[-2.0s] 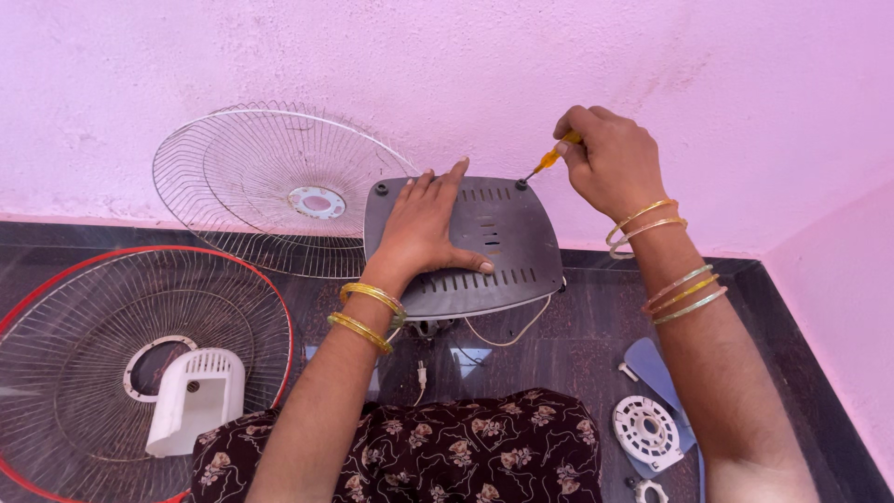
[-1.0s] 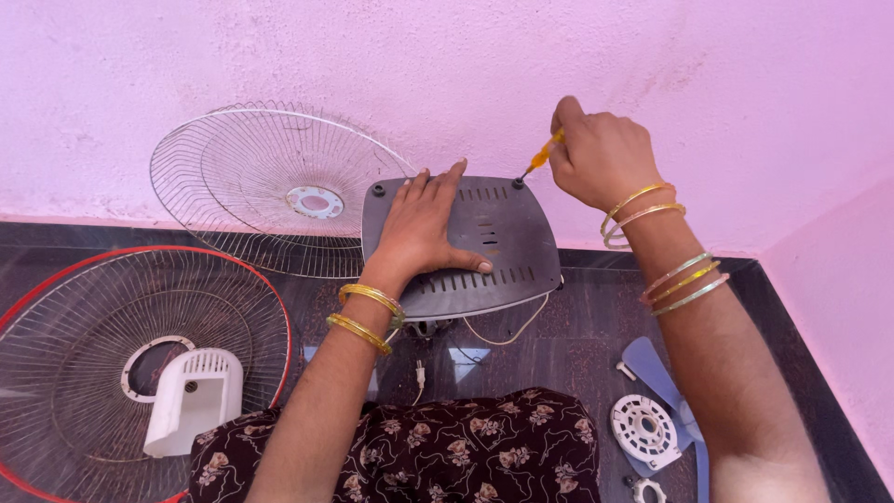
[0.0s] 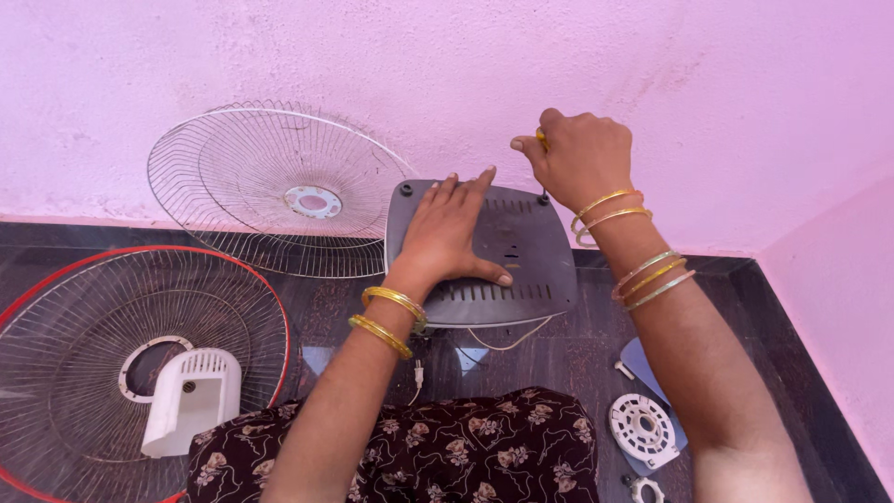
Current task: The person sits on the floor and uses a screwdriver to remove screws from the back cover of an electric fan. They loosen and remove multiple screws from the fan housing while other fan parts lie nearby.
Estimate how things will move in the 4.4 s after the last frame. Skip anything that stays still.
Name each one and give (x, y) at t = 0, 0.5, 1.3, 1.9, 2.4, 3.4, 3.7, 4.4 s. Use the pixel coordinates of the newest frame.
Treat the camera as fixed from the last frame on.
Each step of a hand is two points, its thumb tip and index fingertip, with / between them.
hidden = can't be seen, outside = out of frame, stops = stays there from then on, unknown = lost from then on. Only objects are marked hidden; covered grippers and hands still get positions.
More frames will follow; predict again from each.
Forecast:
yellow screwdriver: (541, 141) (547, 159) (546, 167) (541, 176) stops
fan body with gray base cover: (481, 254) (467, 251) (452, 255) (454, 262) (455, 265) stops
left hand: (506, 289)/(488, 166) (490, 286)/(477, 174) (476, 290)/(471, 206) (478, 299)/(474, 213) (478, 303)/(475, 216) stops
right hand: (514, 139)/(553, 143) (554, 140)/(554, 135) (571, 159)/(553, 154) (567, 172)/(549, 165) (560, 170)/(558, 169) (559, 173)/(552, 171) (556, 171)/(551, 171) (553, 167)/(552, 170)

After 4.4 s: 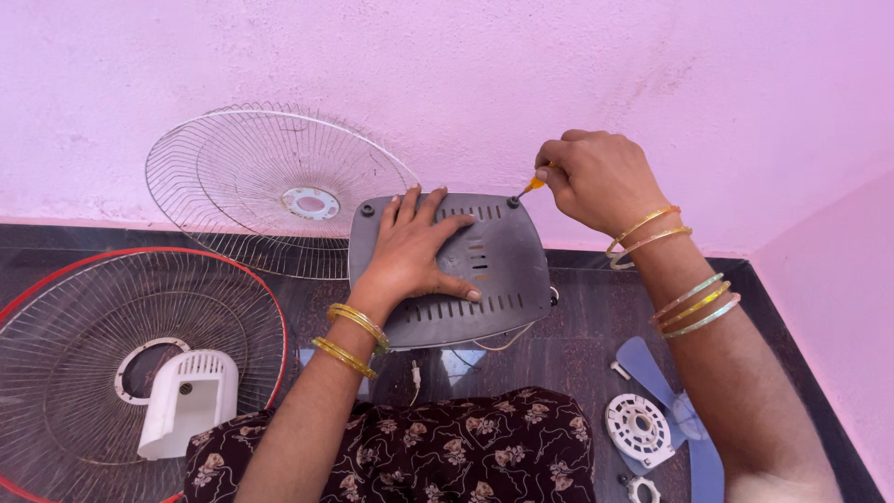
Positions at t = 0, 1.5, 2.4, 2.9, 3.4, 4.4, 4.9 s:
yellow screwdriver: (536, 182) (531, 179) (489, 197) (471, 211) (468, 206) (468, 197) (465, 215)
fan body with gray base cover: (450, 270) (449, 266) (448, 266) (455, 261) (457, 256) (461, 244) (458, 243)
left hand: (474, 307)/(470, 220) (475, 304)/(467, 218) (478, 303)/(451, 201) (469, 278)/(451, 179) (458, 287)/(436, 218) (413, 258)/(388, 212) (410, 257)/(384, 212)
right hand: (547, 168)/(546, 171) (536, 166)/(553, 163) (515, 221)/(498, 201) (469, 254)/(464, 218) (460, 257)/(467, 215) (465, 247)/(462, 211) (502, 265)/(503, 220)

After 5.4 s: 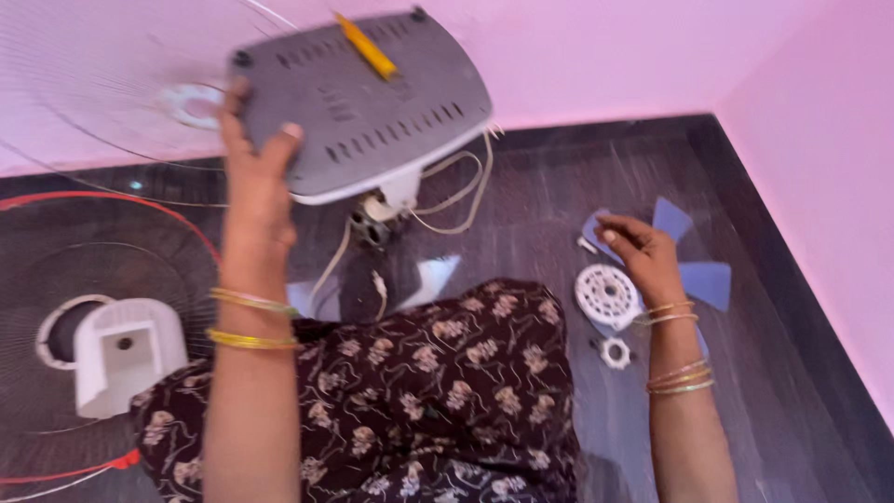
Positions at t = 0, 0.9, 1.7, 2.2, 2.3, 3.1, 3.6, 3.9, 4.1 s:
fan body with gray base cover: (363, 105) (340, 106) (358, 110) (378, 123) (380, 124) stops
black rubber foot: (594, 344) hidden (535, 230) (380, 107) (376, 114) (366, 126) (375, 120) (386, 115) (386, 102)
small metal screw: hidden hidden (529, 231) (294, 105) (292, 107) (278, 121) (271, 128) stops
left hand: (293, 137)/(244, 79) (275, 155)/(226, 85) (296, 139)/(241, 78) (333, 142)/(287, 88) (334, 142)/(290, 90) stops
right hand: (606, 236)/(602, 218) (588, 343)/(586, 332) (551, 232)/(542, 218) (405, 101)/(392, 92) (396, 107)/(378, 99) (402, 132)/(370, 122) (394, 132)/(366, 114) (399, 134)/(368, 110) (393, 121)/(364, 100)

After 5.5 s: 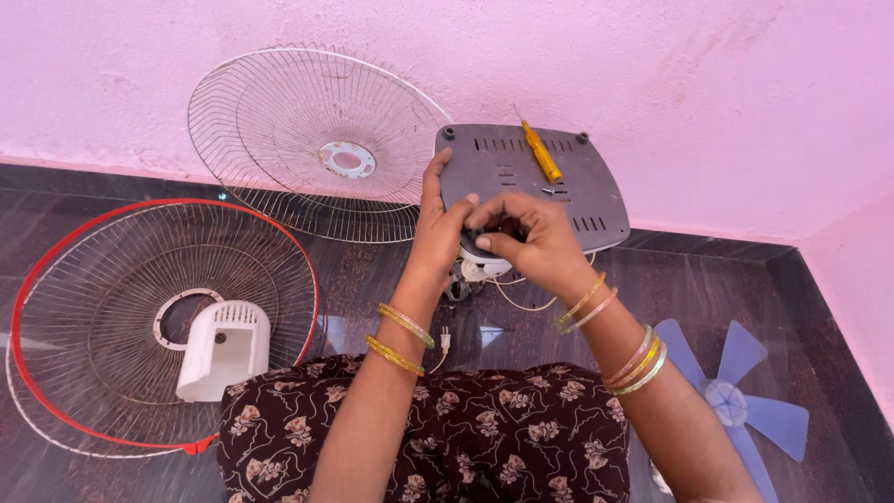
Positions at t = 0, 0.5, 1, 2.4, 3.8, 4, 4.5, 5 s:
yellow screwdriver: (541, 152) (541, 152) (541, 152) (541, 152) (541, 152) (541, 152) (541, 152) (521, 150)
small metal screw: (548, 191) (548, 191) (535, 195) hidden hidden hidden (465, 236) (465, 236)
right hand: (481, 240)/(478, 227) (473, 247)/(473, 235) (526, 200)/(523, 192) (497, 241)/(466, 206) (473, 236)/(476, 225) (473, 228)/(471, 224) (473, 215)/(473, 212) (538, 166)/(538, 140)

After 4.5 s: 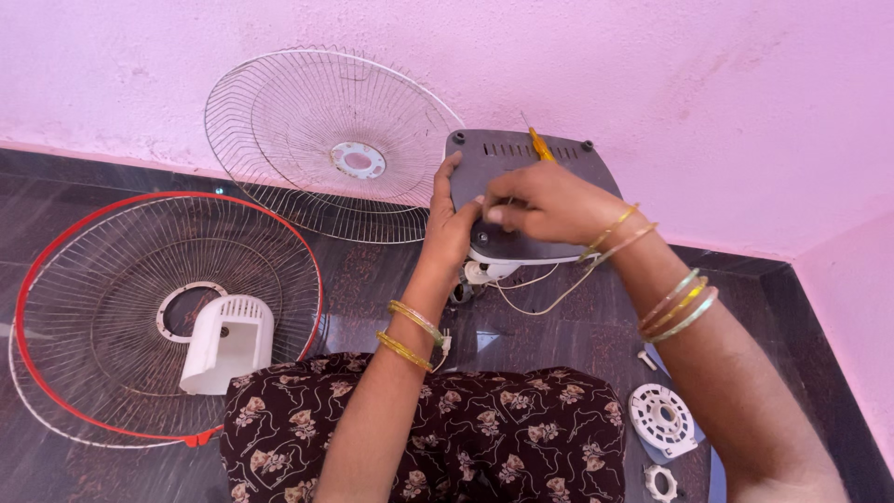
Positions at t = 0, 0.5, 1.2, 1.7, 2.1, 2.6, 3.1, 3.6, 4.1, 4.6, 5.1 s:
yellow screwdriver: (541, 147) (542, 154) (552, 175) (526, 203) (523, 204) stops
right hand: (493, 216)/(492, 213) (556, 171)/(557, 145) (587, 165)/(569, 156) (554, 191)/(534, 184) (552, 193)/(529, 188) (557, 193)/(529, 190) (556, 196)/(529, 187) (557, 194)/(529, 187) (554, 194)/(530, 185) (553, 188)/(531, 183) (543, 191)/(527, 179)

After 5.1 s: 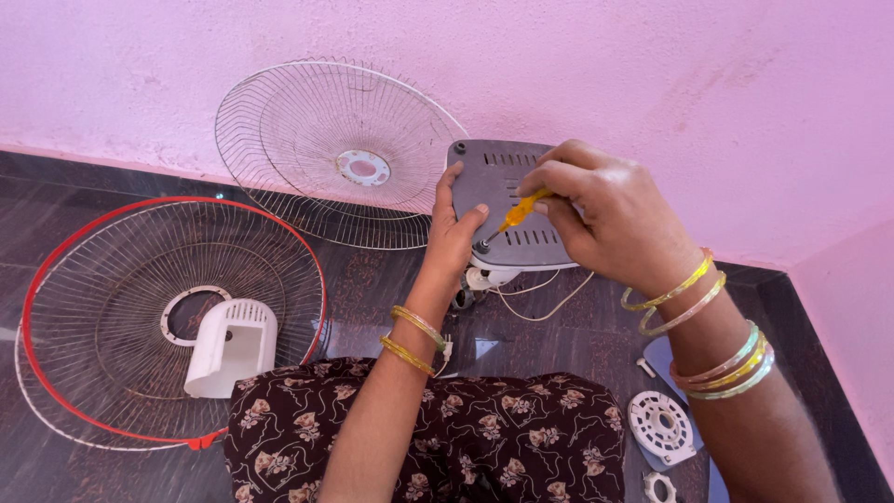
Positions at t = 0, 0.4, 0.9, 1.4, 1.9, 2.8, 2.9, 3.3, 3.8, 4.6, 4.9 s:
yellow screwdriver: (521, 210) (518, 209) (518, 203) (522, 203) (525, 203) (525, 207) (525, 207) (527, 206) (527, 204) (518, 209) (510, 225)
right hand: (545, 199)/(530, 187) (530, 198)/(529, 183) (533, 197)/(531, 182) (538, 193)/(533, 183) (522, 171)/(549, 177) (542, 203)/(533, 192) (537, 203)/(533, 196) (535, 202)/(535, 190) (536, 197)/(532, 185) (561, 202)/(522, 197) (551, 218)/(530, 215)

